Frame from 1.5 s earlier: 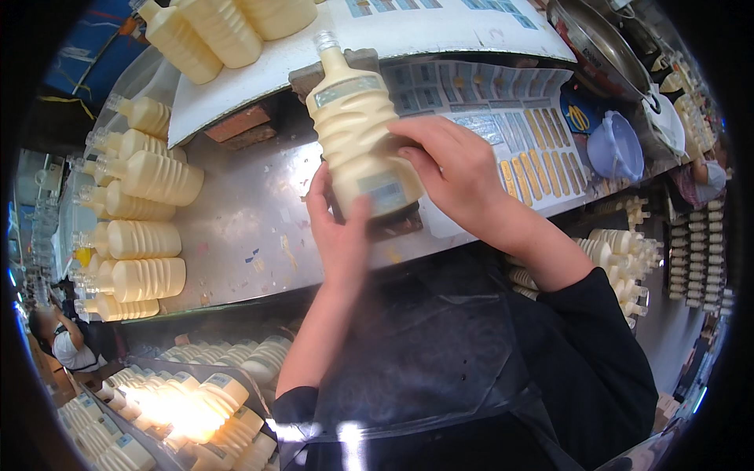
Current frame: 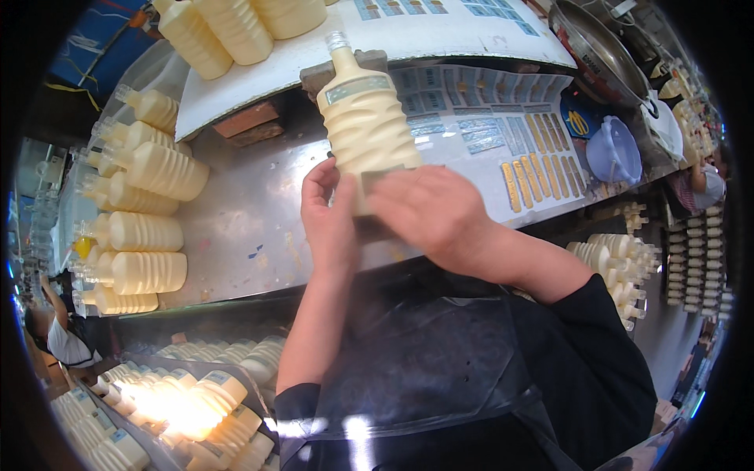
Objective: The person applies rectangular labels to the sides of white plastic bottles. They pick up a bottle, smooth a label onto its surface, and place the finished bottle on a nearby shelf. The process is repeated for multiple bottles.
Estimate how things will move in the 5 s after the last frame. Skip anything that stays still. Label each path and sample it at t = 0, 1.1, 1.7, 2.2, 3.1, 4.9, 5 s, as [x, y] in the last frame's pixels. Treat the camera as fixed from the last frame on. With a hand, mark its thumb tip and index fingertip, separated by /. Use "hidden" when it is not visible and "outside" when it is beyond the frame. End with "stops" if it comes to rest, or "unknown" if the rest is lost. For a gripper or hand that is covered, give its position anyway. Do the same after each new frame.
cream ribbed bottle: [368, 135] [368, 140] [368, 136] [368, 145] [365, 165] [129, 455] [129, 452]
brown scraper card: [377, 184] [405, 138] [383, 185] [365, 76] [403, 107] [310, 98] [312, 98]
left hand: [349, 176]/[335, 162] [370, 176]/[328, 158] [346, 176]/[334, 165] [340, 121]/[316, 111] [325, 90]/[331, 88] unknown
right hand: [394, 222]/[385, 209] [420, 150]/[414, 131] [405, 217]/[392, 213] [382, 83]/[377, 60] [400, 100]/[394, 79] [316, 92]/[289, 75] [317, 93]/[290, 76]

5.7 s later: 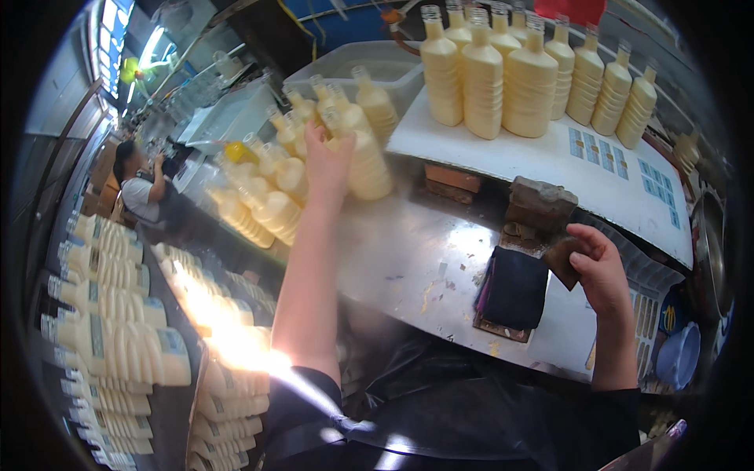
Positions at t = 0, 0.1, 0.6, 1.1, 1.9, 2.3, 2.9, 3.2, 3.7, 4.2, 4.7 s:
cream ribbed bottle: [363, 159] [358, 163] [426, 208] [524, 252] [493, 261] [500, 258] [511, 249] [512, 246] [515, 248] [522, 261] [528, 270]
brown scraper card: [565, 260] [571, 267] [558, 305] [587, 315] hidden hidden hidden hidden hidden [604, 311] [595, 297]
long blue label strip: hidden hidden hidden hidden [600, 304] [600, 304] [591, 306] [574, 326] [563, 350] [584, 245] [545, 228]
left hand: [350, 136]/[312, 123] [347, 131]/[327, 126] [429, 137]/[414, 139] [537, 271]/[516, 218] [503, 272]/[490, 231] [507, 269]/[491, 230] [515, 255]/[498, 224] [513, 256]/[500, 224] [523, 262]/[501, 227] [529, 278]/[502, 233] [527, 210]/[521, 204]
right hand: [572, 260]/[567, 227] [579, 262]/[575, 233] [548, 266]/[538, 271] [586, 266]/[582, 267] [720, 257]/[716, 265] [678, 265]/[676, 289] [578, 328]/[586, 309] [559, 357]/[569, 342] [551, 387]/[561, 381] [594, 252]/[590, 251] [577, 250]/[574, 243]

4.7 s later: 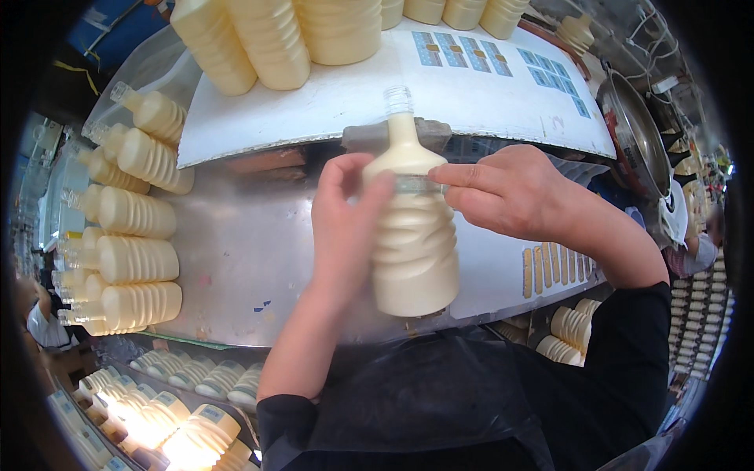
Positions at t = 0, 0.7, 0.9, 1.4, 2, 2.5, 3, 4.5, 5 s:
brown scraper card: [515, 246] [489, 226] [470, 237] [468, 235] [475, 234] [477, 234] [491, 239] [468, 237] [468, 278]
long blue label strip: [415, 184] [408, 180] [399, 181] [401, 181] [411, 180] [415, 179] [419, 181] [393, 183] [380, 185]
left hand: [379, 169]/[369, 160] [370, 173]/[362, 162] [367, 176]/[360, 161] [365, 175]/[364, 162] [375, 188]/[369, 161] [384, 189]/[371, 162] [417, 222]/[367, 168] [365, 187]/[346, 160] [403, 222]/[359, 164]
right hand: [472, 199]/[465, 195] [460, 161]/[448, 149] [429, 167]/[424, 160] [433, 166]/[425, 160] [439, 170]/[434, 157] [439, 172]/[434, 159] [459, 171]/[434, 167] [438, 167]/[428, 160] [450, 197]/[430, 171]

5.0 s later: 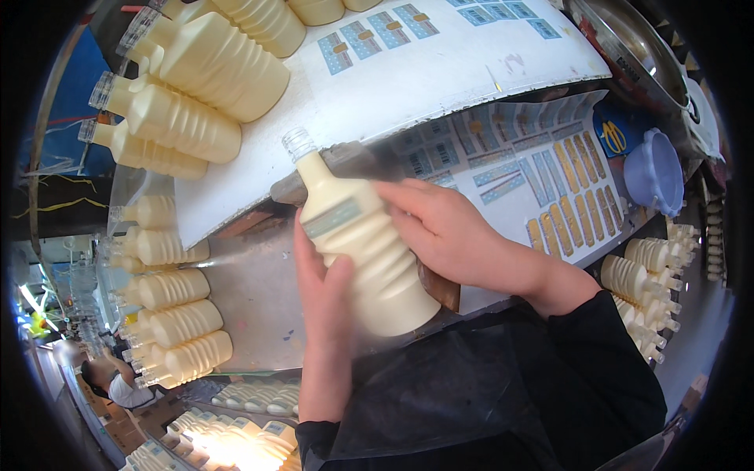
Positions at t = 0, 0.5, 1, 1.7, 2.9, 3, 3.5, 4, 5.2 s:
brown scraper card: [441, 287] [432, 258] [425, 255] [433, 249] [456, 272] [459, 261] hidden hidden [362, 142]
long blue label strip: [333, 218] [336, 217] [339, 216] [342, 214] [356, 203] [353, 205] [353, 205] [348, 205] [354, 202]
left hand: [351, 255]/[312, 203] [313, 237]/[291, 207] [301, 225]/[301, 208] [303, 225]/[303, 207] [386, 252]/[320, 219] [353, 243]/[310, 216] [315, 215]/[313, 203] [304, 211]/[313, 199] [314, 213]/[316, 201]
right hand: [398, 209]/[374, 187] [370, 198]/[371, 180] [362, 198]/[372, 181] [368, 188]/[369, 179] [416, 207]/[396, 179] [414, 194]/[399, 170] [370, 184]/[378, 173] [368, 178]/[377, 169] [370, 142]/[363, 108]

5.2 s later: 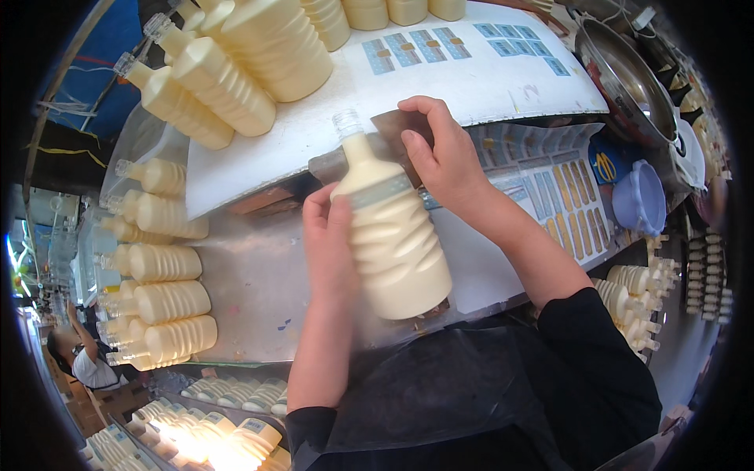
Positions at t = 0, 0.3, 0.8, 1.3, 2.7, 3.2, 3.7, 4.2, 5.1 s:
brown scraper card: [401, 135] [384, 144] [332, 146] [351, 153] [323, 149] [399, 142] [425, 155] [465, 127] [507, 98]
left hand: [339, 196]/[340, 187] [327, 195]/[338, 186] [337, 194]/[345, 184] [352, 189]/[351, 182] [335, 194]/[346, 184] [345, 198]/[350, 185] [365, 226]/[327, 199] [393, 243]/[351, 207] [402, 267]/[338, 219]
right hand: [408, 135]/[406, 106] [394, 134]/[391, 109] [349, 155]/[341, 120] [362, 148]/[359, 115] [337, 160]/[331, 128] [409, 138]/[406, 111] [431, 160]/[438, 125] [347, 260]/[342, 249] [508, 61]/[507, 65]

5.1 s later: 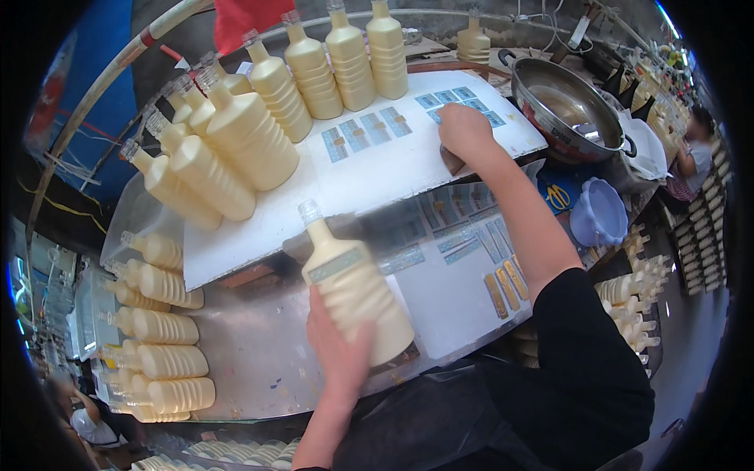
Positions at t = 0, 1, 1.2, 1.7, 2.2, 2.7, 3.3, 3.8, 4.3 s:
brown scraper card: [451, 160] [432, 339] [434, 346] [438, 363] [431, 360] [430, 359] [429, 360] [394, 327] [380, 330]
long blue label strip: [336, 265] [335, 252] stops
blue barcode label: [438, 115] [371, 325] [369, 354] [375, 346] [375, 343] [375, 344] [376, 345] [375, 344] hidden
left hand: [370, 325]/[312, 289] [362, 349]/[326, 318] [351, 341]/[323, 311] [365, 339]/[324, 310] unknown
right hand: [447, 127]/[447, 129] [410, 306]/[400, 303] [405, 348]/[389, 347] [403, 333]/[403, 304] [391, 331]/[400, 292] [391, 328]/[397, 293] [393, 324]/[397, 296] [396, 331]/[385, 325] [394, 329]/[391, 305]

